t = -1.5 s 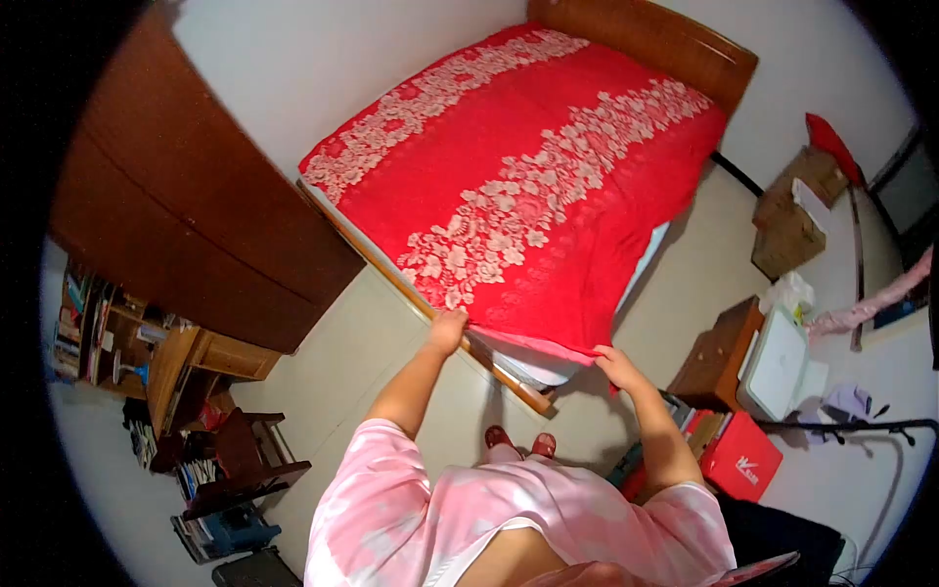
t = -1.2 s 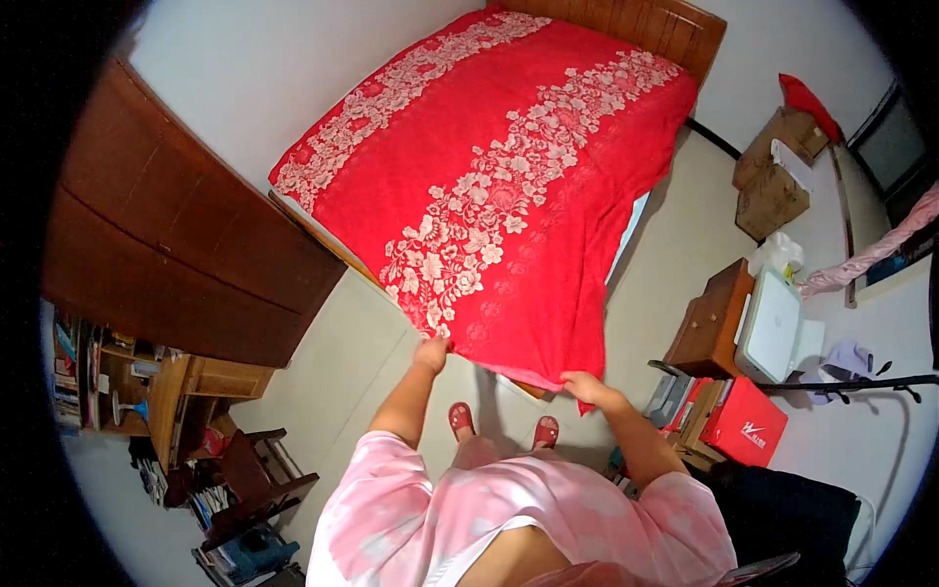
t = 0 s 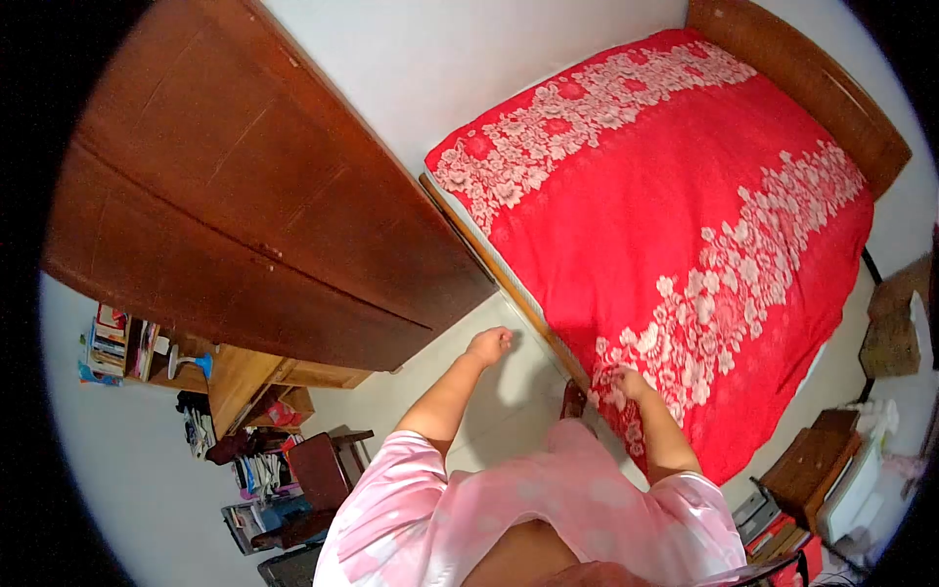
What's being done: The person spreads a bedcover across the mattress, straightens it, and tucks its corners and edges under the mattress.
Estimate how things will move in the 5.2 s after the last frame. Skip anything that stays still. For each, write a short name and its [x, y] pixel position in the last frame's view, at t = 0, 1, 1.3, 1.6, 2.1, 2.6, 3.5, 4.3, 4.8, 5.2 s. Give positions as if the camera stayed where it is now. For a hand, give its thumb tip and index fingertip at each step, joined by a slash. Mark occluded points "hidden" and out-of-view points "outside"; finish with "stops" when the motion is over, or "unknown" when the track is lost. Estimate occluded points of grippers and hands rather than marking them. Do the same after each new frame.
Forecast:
red floral bedcover: [660, 220] [611, 178] [598, 173] [588, 152] [575, 143] [563, 125] [568, 148] [597, 165] [642, 209] [631, 239]
left hand: [507, 346]/[507, 339] [473, 205]/[462, 210] [475, 195]/[470, 199] [464, 171]/[466, 173] [447, 155]/[434, 157] [428, 137]/[418, 133] [443, 174]/[434, 183] [481, 175]/[466, 159] [551, 304]/[561, 284] [552, 300]/[559, 297]
right hand: [611, 380]/[612, 373] [519, 231]/[521, 229] [496, 214]/[504, 202] [484, 203]/[491, 189] [499, 216]/[498, 212] [497, 215]/[496, 214] [493, 236]/[493, 230] [507, 259]/[506, 252] [594, 355]/[608, 333] [605, 381]/[610, 365]

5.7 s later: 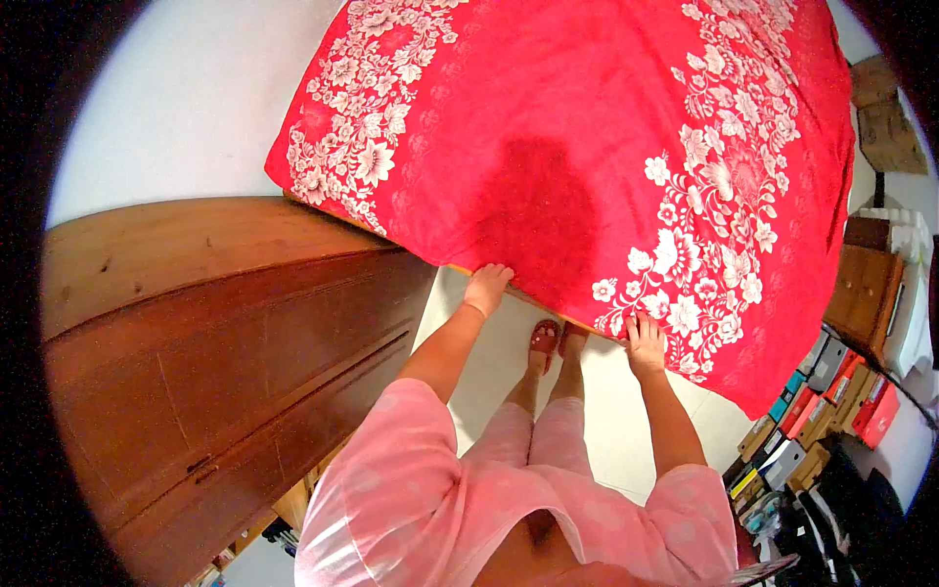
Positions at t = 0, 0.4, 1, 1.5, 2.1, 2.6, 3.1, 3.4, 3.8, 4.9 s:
red floral bedcover: [572, 154] [581, 154] [603, 104] [690, 90] [798, 197] [789, 191] [823, 192] [820, 197] [646, 64] [646, 64]
left hand: [502, 283]/[508, 274] [504, 293]/[511, 289] [528, 308]/[530, 292] [639, 368]/[647, 348] [719, 418]/[729, 394] [740, 388]/[745, 379] [746, 410]/[750, 400] [728, 423]/[731, 413] [772, 432]/[773, 418] [851, 371]/[849, 362]
right hand: [628, 338]/[633, 319] [643, 347]/[645, 344] [643, 363]/[644, 352] [720, 435]/[724, 432] [776, 428]/[777, 425] [774, 392]/[773, 389] [798, 420]/[798, 419] [789, 435]/[794, 430] [809, 453]/[821, 442] [890, 398]/[894, 387]

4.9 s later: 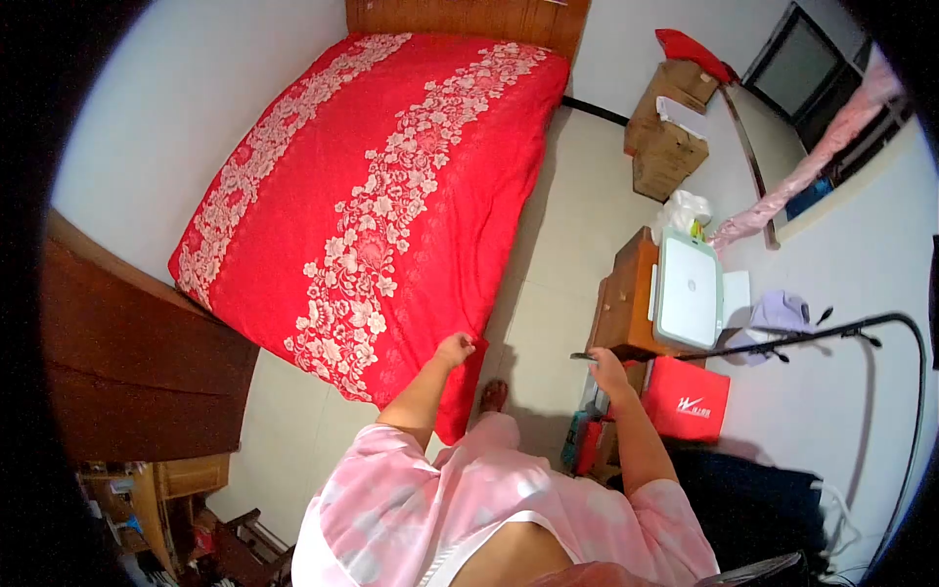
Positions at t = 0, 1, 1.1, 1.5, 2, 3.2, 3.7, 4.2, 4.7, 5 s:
red floral bedcover: [367, 198] [367, 198] [367, 198] [367, 198] [394, 176] [423, 107] [453, 84] [450, 90] [456, 87] [460, 78]
left hand: [475, 350]/[470, 343] [452, 272]/[449, 273] [475, 280]/[472, 280] [508, 267]/[491, 267] [483, 258]/[480, 260] [505, 180]/[497, 176] [535, 135]/[523, 132] [520, 138]/[516, 140] [537, 143]/[535, 145] [541, 134]/[533, 134]
right hand: [591, 365]/[593, 351] [537, 185]/[527, 178] [539, 181]/[528, 176] [528, 195]/[509, 190] [514, 196]/[510, 195] [570, 133]/[561, 125] [561, 105]/[551, 99] [535, 103]/[534, 102] [560, 98]/[563, 101] [561, 98]/[559, 101]

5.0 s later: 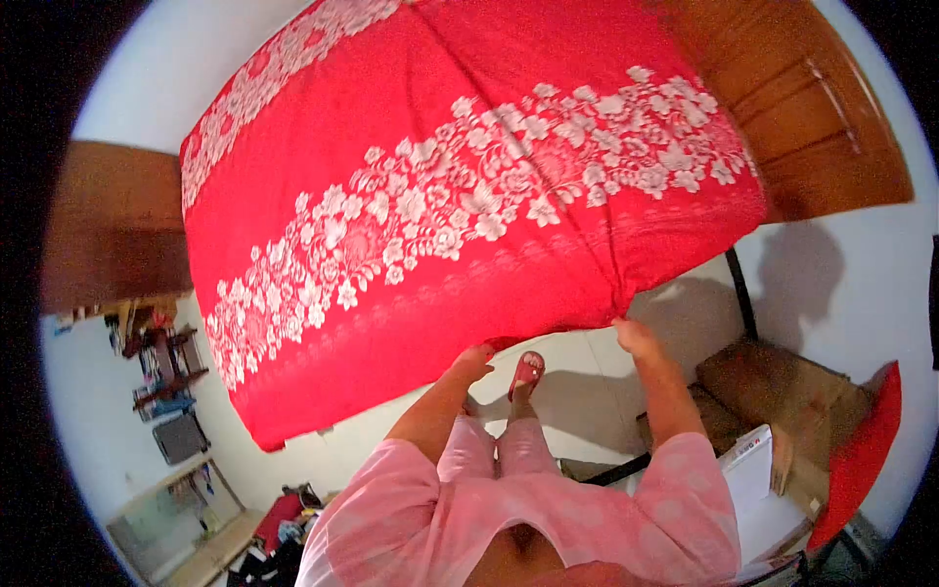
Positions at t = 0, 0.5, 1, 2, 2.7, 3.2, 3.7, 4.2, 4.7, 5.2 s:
red floral bedcover: [440, 176] [450, 134] [450, 134] [574, 93] [527, 71] [503, 61] [490, 57] [480, 61] [485, 58] [477, 74]
left hand: [490, 369]/[490, 352] [537, 283]/[538, 260] [622, 250]/[624, 229] [646, 261]/[647, 238] [615, 218]/[609, 197] [579, 114]/[549, 100] [569, 130]/[545, 114] [562, 142]/[544, 127] stops
right hand: [619, 330]/[618, 324] [703, 323]/[706, 314] [755, 254]/[752, 260] [751, 188]/[752, 189] [713, 133]/[714, 119] [696, 144]/[697, 127] [644, 38]/[647, 38] [614, 5]/outside [625, 10]/outside [649, 43]/[645, 34]

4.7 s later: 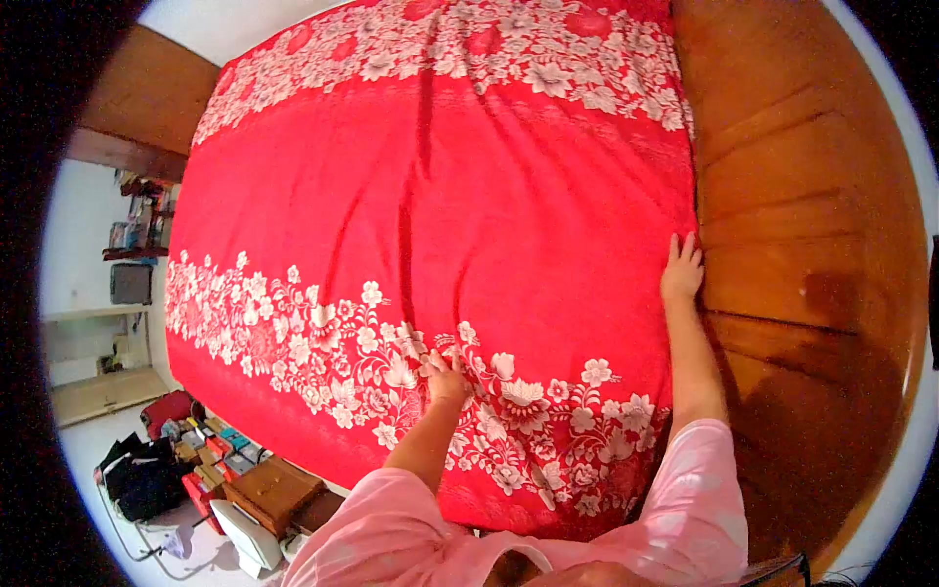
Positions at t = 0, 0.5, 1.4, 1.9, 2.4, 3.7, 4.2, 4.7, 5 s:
red floral bedcover: [425, 249] [422, 250] [321, 195] stops
left hand: [464, 384]/[455, 351] [467, 383]/[452, 351] [410, 490]/[405, 475] [298, 515]/[284, 498] [236, 523]/[227, 511] [150, 429]/[149, 425] [127, 394]/[128, 394] [126, 363]/[127, 362] [125, 348]/[126, 346]
right hand: [677, 263]/[678, 234] [675, 314]/[683, 297] [586, 484]/[606, 457] [426, 546]/[438, 529] [300, 504]/[304, 489] [176, 391]/[178, 383] [171, 357]/[173, 351] [159, 351]/[162, 347] [157, 357]/[159, 353]

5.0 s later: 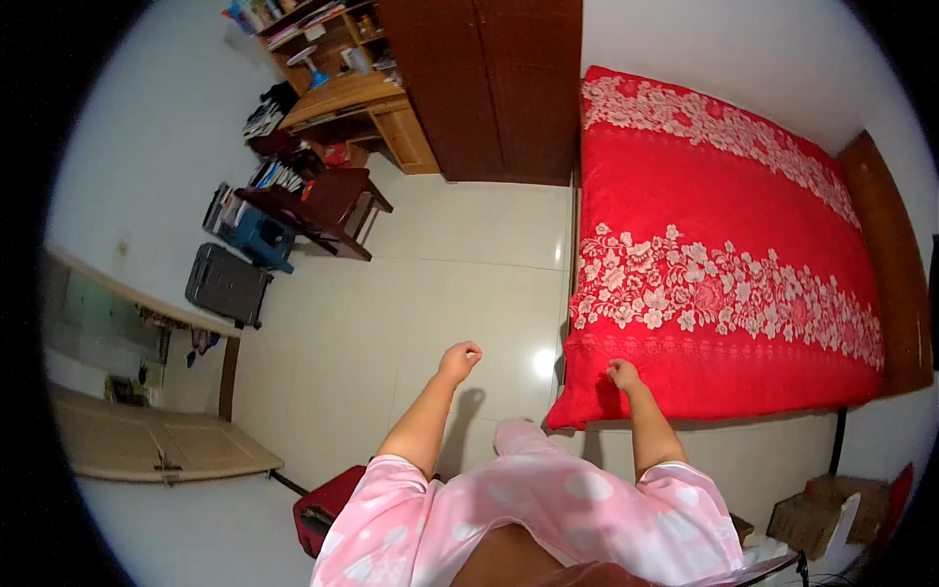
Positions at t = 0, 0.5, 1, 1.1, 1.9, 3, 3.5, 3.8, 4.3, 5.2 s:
red floral bedcover: [719, 242] [719, 242] [719, 242] [719, 242] [670, 190] [681, 177] [696, 153] [704, 138] [694, 130] [693, 123]
left hand: [480, 355]/[478, 352] [503, 255]/[502, 253] [555, 187]/[554, 187] [565, 185]/[564, 184] [586, 176]/[599, 171] [569, 153]/[571, 154] [609, 108]/[613, 105] [611, 90]/[609, 83] [596, 88]/[591, 78] [595, 73]/[592, 66]
right hand: [608, 369]/[610, 362] [589, 292]/[589, 292] [595, 224]/[599, 224] [593, 214]/[599, 210] [591, 201]/[595, 202] [582, 210]/[586, 215] [617, 150]/[618, 150] [622, 124]/[625, 126] [614, 101]/[625, 100] [612, 101]/[614, 100]

